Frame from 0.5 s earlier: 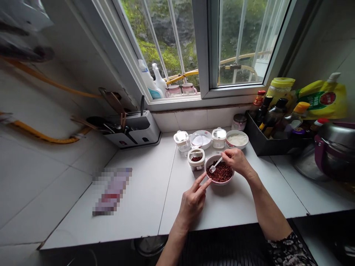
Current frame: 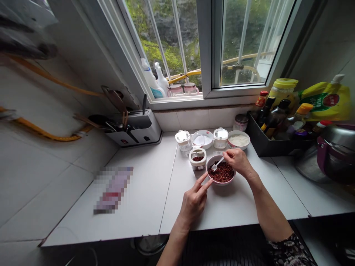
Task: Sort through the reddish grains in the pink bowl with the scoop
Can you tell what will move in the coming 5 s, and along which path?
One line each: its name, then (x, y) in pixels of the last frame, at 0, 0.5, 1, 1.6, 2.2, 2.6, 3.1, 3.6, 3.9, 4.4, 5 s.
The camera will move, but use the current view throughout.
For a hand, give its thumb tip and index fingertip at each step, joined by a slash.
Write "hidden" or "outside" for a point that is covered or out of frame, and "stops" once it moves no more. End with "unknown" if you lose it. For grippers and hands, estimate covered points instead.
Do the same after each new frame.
small white plastic scoop: (217, 165) (216, 168) (217, 165) (216, 165) (202, 156) (220, 159) (220, 163) (216, 164) stops
right hand: (223, 152)/(230, 162) (220, 155)/(228, 164) (223, 152)/(231, 161) (223, 151)/(229, 161) (211, 151)/(212, 159) (227, 148)/(230, 157) (224, 151)/(229, 161) stops

